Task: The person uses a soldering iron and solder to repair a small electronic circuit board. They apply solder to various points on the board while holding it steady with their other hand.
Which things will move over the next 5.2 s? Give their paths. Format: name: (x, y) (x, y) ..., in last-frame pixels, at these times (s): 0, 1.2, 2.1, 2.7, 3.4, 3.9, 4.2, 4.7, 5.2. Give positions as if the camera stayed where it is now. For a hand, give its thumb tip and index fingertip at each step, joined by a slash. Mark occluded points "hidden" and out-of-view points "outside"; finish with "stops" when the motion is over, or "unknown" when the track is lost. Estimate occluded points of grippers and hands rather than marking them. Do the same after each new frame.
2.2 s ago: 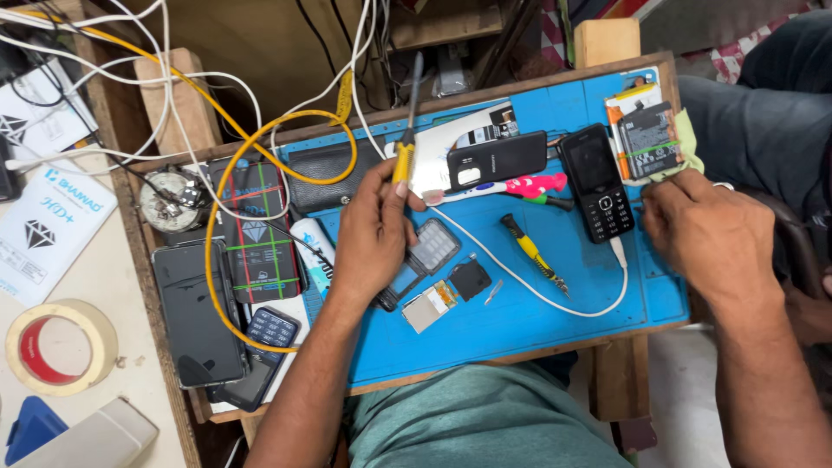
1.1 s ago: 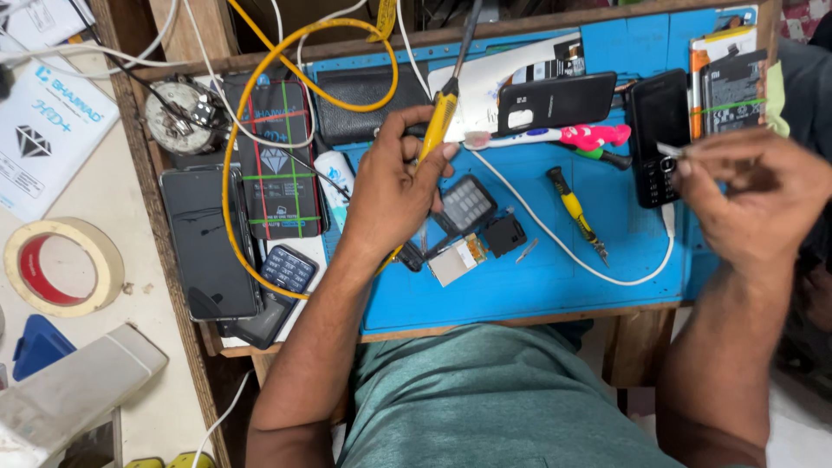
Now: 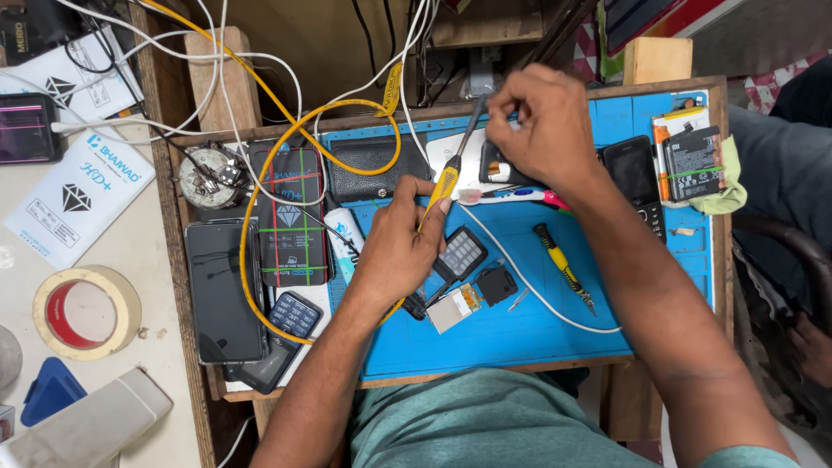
left hand: (445, 203)/(437, 199) (420, 187)/(448, 202) (438, 206)/(441, 210) (427, 200)/(446, 211) (429, 201)/(446, 209) (435, 204)/(444, 212) stops
right hand: (493, 117)/(495, 108) (496, 113)/(499, 108) (503, 101)/(501, 93) (507, 103)/(509, 97) (506, 104)/(505, 98) (506, 99)/(509, 96) (505, 98)/(508, 92) (503, 100)/(501, 89) (504, 106)/(503, 93)

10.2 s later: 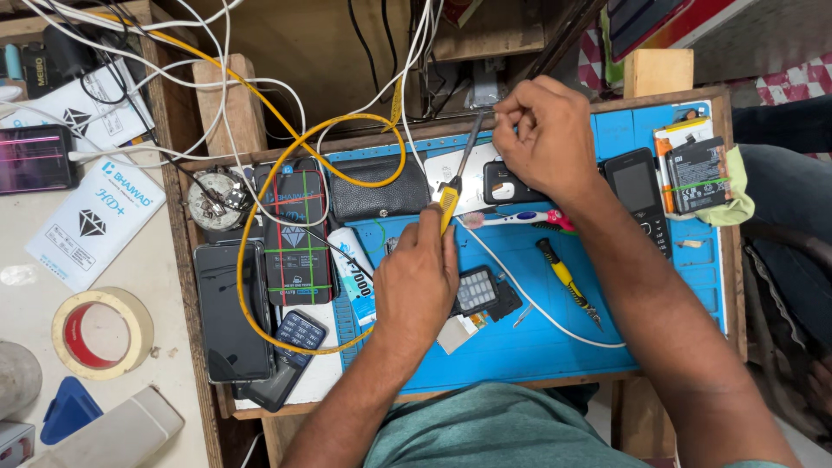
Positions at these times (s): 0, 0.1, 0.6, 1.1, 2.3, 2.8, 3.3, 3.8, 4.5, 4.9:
small metal blade: (487, 113) (483, 133) (487, 118) (491, 116) (486, 131) (480, 138) (494, 116) (492, 125) stops
left hand: (453, 233)/(438, 214) (452, 234)/(437, 213) (449, 239)/(442, 211) (443, 245)/(443, 214) (450, 235)/(435, 213) (447, 238)/(434, 213) (436, 226)/(442, 224) stops
right hand: (502, 122)/(502, 114) (496, 131)/(496, 126) (503, 122)/(501, 116) (507, 121)/(506, 115) (498, 134)/(499, 128) (496, 137)/(497, 133) (512, 116)/(511, 112) (509, 131)/(507, 125) stops

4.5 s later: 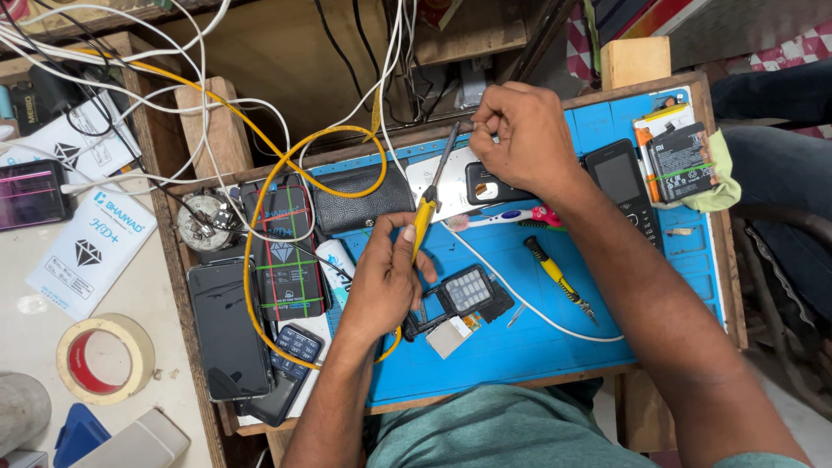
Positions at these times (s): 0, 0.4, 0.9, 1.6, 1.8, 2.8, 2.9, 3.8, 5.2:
yellow soldering iron: (425, 214) (427, 215) (415, 220) (391, 207) (414, 212) (548, 245) (564, 258) (499, 170) (473, 268)
small metal blade: (467, 124) (468, 126) (554, 163) (669, 211) (701, 224) hidden hidden hidden (591, 258)
left hand: (411, 227)/(422, 225) (412, 231)/(422, 229) (396, 233)/(409, 227) (383, 228)/(378, 196) (405, 238)/(399, 204) unknown
right hand: (479, 127)/(483, 123) (482, 130)/(483, 123) (555, 75)/(554, 73) (723, 227)/(726, 221) (678, 231)/(694, 218) (561, 290)/(574, 257) (569, 303)/(577, 259) (548, 224)/(522, 168) (488, 310)/(488, 263)

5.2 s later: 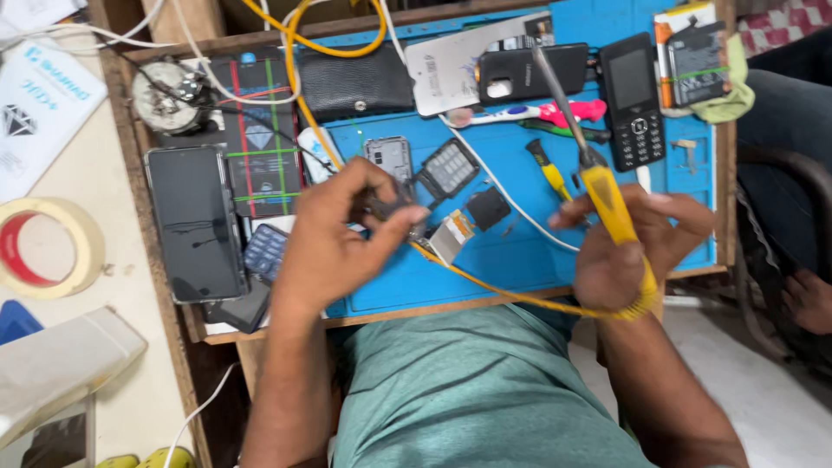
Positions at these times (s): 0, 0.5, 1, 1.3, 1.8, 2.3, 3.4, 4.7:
yellow soldering iron: (606, 198) (680, 250) (642, 216) (580, 198) (578, 187) (585, 189) (590, 192) (588, 169)
small grey solder wire spool: (394, 208) (445, 202) (427, 185) (470, 196) (486, 212) (495, 217) (512, 210) (520, 202)
left hand: (417, 212)/(383, 199) (474, 225)/(452, 174) (418, 180)/(410, 143) (477, 202)/(467, 161) (484, 228)/(491, 171) (489, 234)/(495, 192) (498, 231)/(507, 190) (521, 237)/(508, 193)
right hand: (622, 245)/(620, 197) (719, 264)/(679, 250) (686, 248)/(656, 237) (506, 244)/(572, 207) (498, 243)/(568, 199) (511, 240)/(574, 203) (517, 234)/(580, 201) (528, 218)/(587, 185)

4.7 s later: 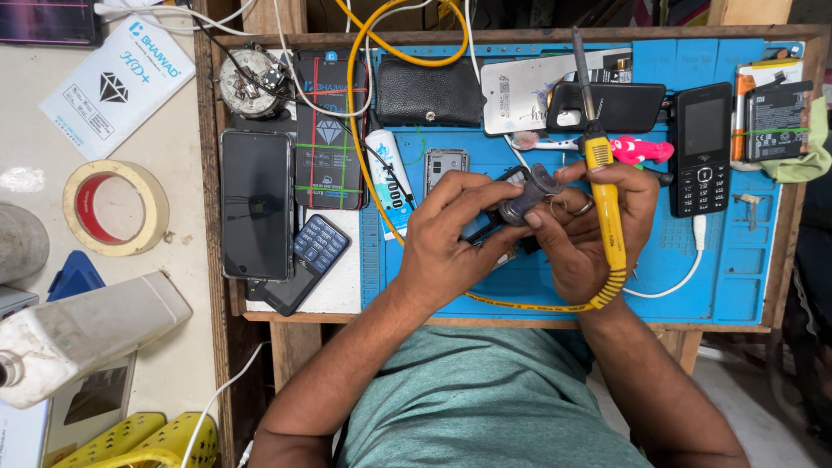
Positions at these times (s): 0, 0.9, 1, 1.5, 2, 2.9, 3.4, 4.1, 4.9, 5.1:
yellow soldering iron: (599, 164) (610, 172) (607, 179) (593, 178) (588, 179) (594, 194) (654, 215) (615, 232) (584, 229) (584, 230)
small grey solder wire spool: (528, 196) (505, 203) (501, 201) (500, 201) (495, 199) (496, 206) (427, 163) (408, 141) (428, 159) (428, 158)
left hand: (527, 233)/(515, 187) (504, 226)/(507, 191) (502, 222)/(500, 187) (502, 224)/(496, 183) (495, 218)/(496, 174) (511, 231)/(499, 189) (442, 183)/(415, 147) (421, 162)/(401, 125) (442, 176)/(417, 139) (443, 175)/(416, 142)
right hand: (535, 212)/(598, 180) (540, 211)/(602, 185) (530, 222)/(597, 190) (515, 228)/(582, 188) (507, 229)/(573, 190) (527, 222)/(583, 205) (655, 259)/(680, 211) (611, 253)/(626, 234) (615, 234)/(600, 226) (612, 236)/(599, 225)

